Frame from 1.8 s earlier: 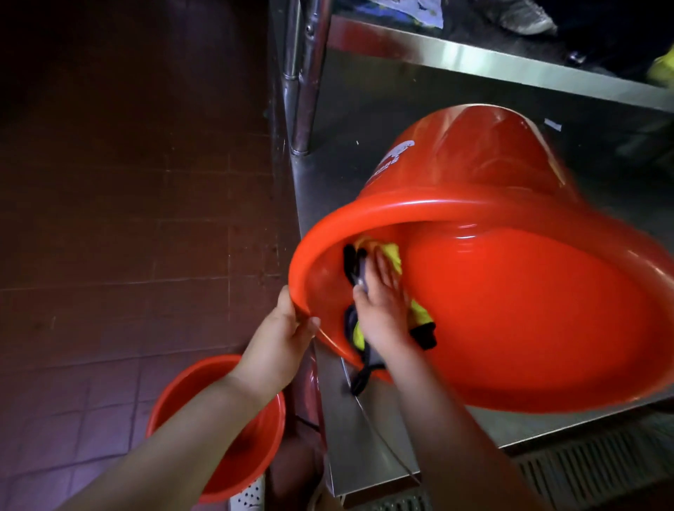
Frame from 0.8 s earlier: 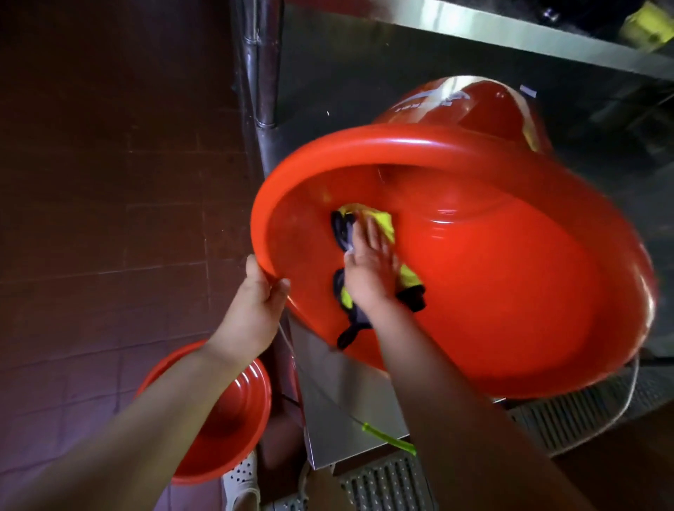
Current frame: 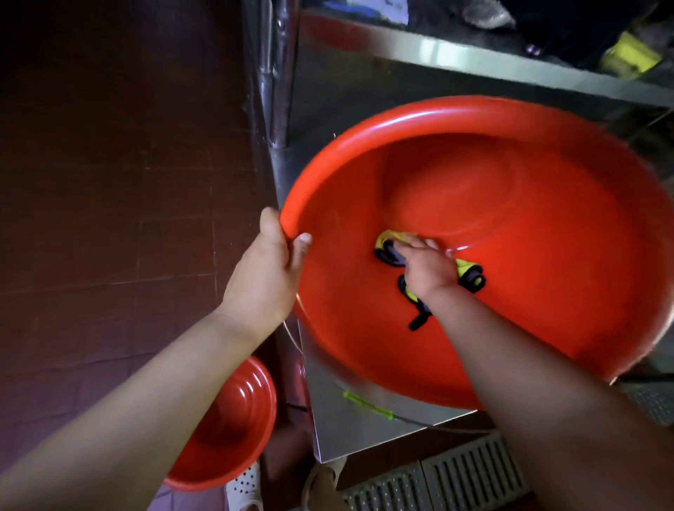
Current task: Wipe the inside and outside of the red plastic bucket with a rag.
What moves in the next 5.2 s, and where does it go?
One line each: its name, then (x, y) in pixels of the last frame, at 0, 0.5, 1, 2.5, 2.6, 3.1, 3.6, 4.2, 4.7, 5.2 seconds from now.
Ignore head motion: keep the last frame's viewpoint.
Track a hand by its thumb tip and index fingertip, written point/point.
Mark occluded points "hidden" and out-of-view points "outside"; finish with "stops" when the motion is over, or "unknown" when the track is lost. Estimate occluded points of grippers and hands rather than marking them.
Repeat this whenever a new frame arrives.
red plastic bucket: (479, 251) (480, 306) (481, 243) (470, 244) (481, 246) (463, 277) (462, 274) (471, 271) (473, 277) (501, 295)
yellow and grey rag: (427, 272) (468, 237) (396, 239) (402, 224) (395, 249) (395, 266) (422, 219) (431, 251) (449, 245) (399, 286)
left hand: (310, 231)/(293, 237) (285, 265)/(266, 247) (268, 279)/(270, 235) (263, 293)/(259, 261) (274, 286)/(265, 262) (302, 158)/(280, 167) (260, 244)/(254, 254) (271, 284)/(266, 285) (273, 283)/(266, 278) (301, 278)/(299, 279)
right hand: (410, 264)/(393, 238) (454, 230)/(435, 188) (362, 246)/(339, 227) (364, 224)/(351, 207) (347, 257)/(334, 244) (349, 291)/(335, 278) (392, 217)/(374, 193) (414, 270)/(410, 214) (440, 245)/(442, 208) (405, 289)/(410, 275)

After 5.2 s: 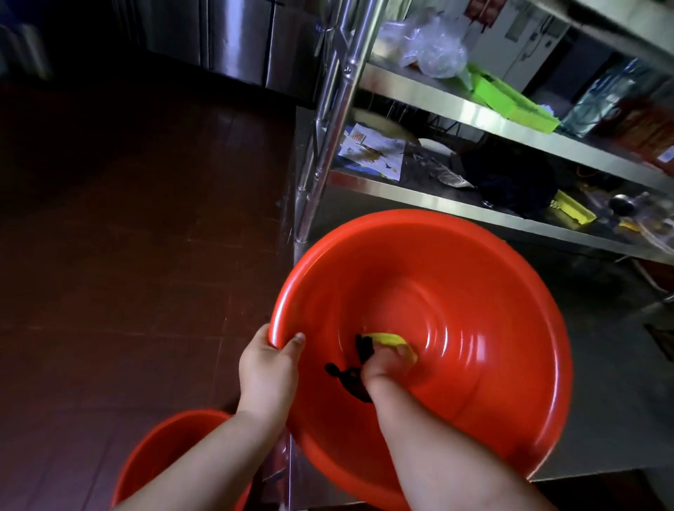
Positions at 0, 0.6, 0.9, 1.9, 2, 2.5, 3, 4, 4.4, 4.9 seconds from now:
red plastic bucket: (421, 356) (424, 344) (428, 342) (429, 376) (417, 374) (395, 355) (410, 363) (401, 352) (415, 362) (404, 352)
yellow and grey rag: (374, 358) (426, 207) (357, 222) (421, 250) (397, 243) (414, 235) (421, 245) (444, 246) (395, 237) (449, 242)
left hand: (300, 330)/(299, 329) (306, 300)/(303, 301) (307, 310)/(311, 304) (340, 290)/(331, 283) (345, 267)/(341, 271) (311, 270)/(313, 267) (339, 266)/(325, 246) (322, 274)/(309, 220) (355, 259)/(357, 255) (334, 257)/(333, 261)
right hand: (378, 360)/(384, 351) (404, 231)/(437, 172) (367, 263)/(342, 195) (426, 267)/(445, 227) (403, 272)/(416, 220) (422, 257)/(432, 202) (417, 246)/(424, 205) (441, 243)/(452, 204) (394, 246)/(400, 195) (450, 259)/(474, 217)

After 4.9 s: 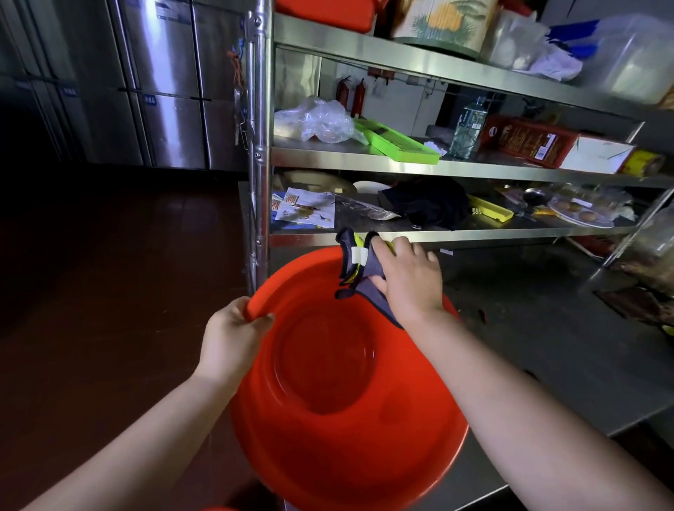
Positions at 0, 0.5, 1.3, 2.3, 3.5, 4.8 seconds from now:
red plastic bucket: (350, 379) (339, 382) (354, 371) (303, 353) (366, 327) (437, 336)
yellow and grey rag: (369, 272) (337, 267) (368, 260) (399, 352) (465, 353) (502, 350)
left hand: (269, 313)/(269, 317) (290, 288)/(285, 287) (289, 294)/(287, 289) (219, 330)/(216, 337) (303, 271)/(298, 256) (454, 295)/(460, 305)
right hand: (375, 285)/(381, 246) (364, 265)/(339, 239) (372, 272)/(365, 224) (416, 364)/(390, 331) (475, 352)/(446, 342) (503, 318)/(501, 312)

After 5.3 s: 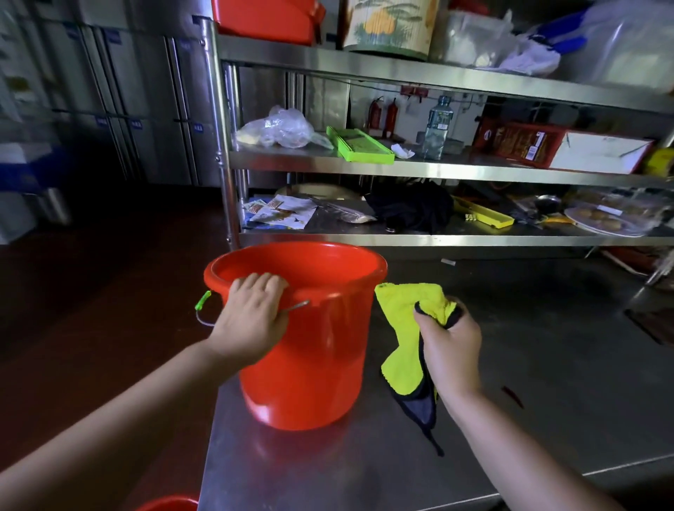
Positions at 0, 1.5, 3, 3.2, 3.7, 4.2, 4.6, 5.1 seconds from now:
red plastic bucket: (300, 332) (256, 381) (258, 384) (256, 392) (247, 386) (248, 390) (234, 386) (237, 391)
yellow and grey rag: (413, 342) (262, 380) (285, 300) (264, 335) (238, 433) (268, 302) (244, 436) (246, 322)
left hand: (285, 313)/(277, 296) (258, 269)/(271, 272) (253, 268)/(259, 272) (239, 274)/(246, 277) (252, 272)/(258, 271) (233, 273)/(243, 279) (212, 275)/(224, 282) (209, 274)/(218, 277)
right hand: (415, 310)/(418, 310) (241, 438)/(218, 378) (262, 313)/(255, 283) (233, 369)/(225, 333) (204, 499)/(187, 449) (237, 321)/(232, 293) (212, 489)/(198, 441) (233, 348)/(208, 320)

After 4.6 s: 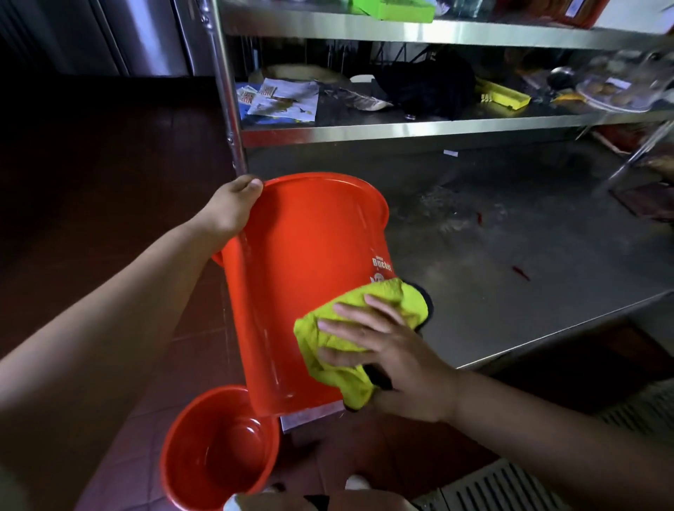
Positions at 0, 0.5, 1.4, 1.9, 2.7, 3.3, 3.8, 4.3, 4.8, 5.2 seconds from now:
red plastic bucket: (311, 293) (314, 298) (302, 293) (324, 297) (301, 310) (297, 311) (322, 294) (312, 302) (329, 279) (330, 269)
yellow and grey rag: (358, 335) (317, 230) (337, 342) (338, 210) (298, 244) (326, 226) (332, 292) (369, 247) (375, 328) (400, 260)
left hand: (260, 180)/(272, 188) (256, 179)/(260, 182) (276, 159)/(267, 184) (231, 190)/(243, 229) (223, 204)/(240, 230) (224, 214)/(239, 232) (266, 182)/(257, 216) (247, 230)/(238, 240) (302, 194)/(284, 210) (287, 205)/(276, 215)
right hand: (343, 381)/(314, 345) (308, 257)/(276, 230) (330, 400)/(300, 361) (324, 220)/(313, 186) (258, 277)/(236, 235) (284, 226)/(294, 193) (291, 331)/(266, 293) (339, 228)/(335, 221) (336, 359)/(312, 329) (367, 275)/(364, 239)

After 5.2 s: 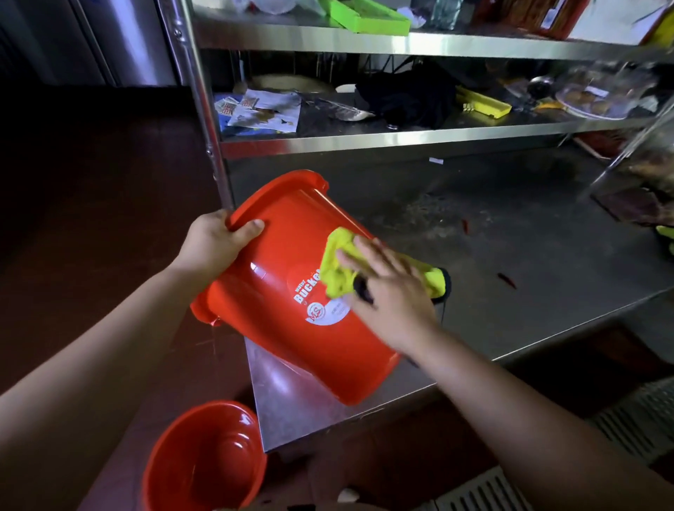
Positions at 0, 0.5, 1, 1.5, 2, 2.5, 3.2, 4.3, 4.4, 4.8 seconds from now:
red plastic bucket: (307, 284) (314, 284) (310, 282) (295, 295) (295, 301) (260, 318) (262, 315) (275, 305) (275, 302) (269, 303)
yellow and grey rag: (377, 274) (400, 289) (375, 306) (378, 276) (287, 248) (346, 294) (270, 252) (291, 290) (302, 273) (343, 260)
left hand: (261, 219)/(250, 229) (267, 212)/(252, 227) (245, 230)/(237, 240) (213, 272)/(213, 283) (202, 286)/(203, 290) (189, 231)/(195, 251) (161, 237)/(171, 272) (201, 239)/(187, 255) (201, 240)/(188, 255) (194, 240)/(185, 259)
right hand: (343, 291)/(341, 253) (362, 324)/(357, 274) (346, 340)/(330, 293) (330, 238)/(340, 229) (242, 265)/(237, 212) (288, 285)/(301, 237) (240, 262)/(216, 222) (255, 331)/(227, 277) (255, 294)/(244, 243) (297, 233)/(301, 221)

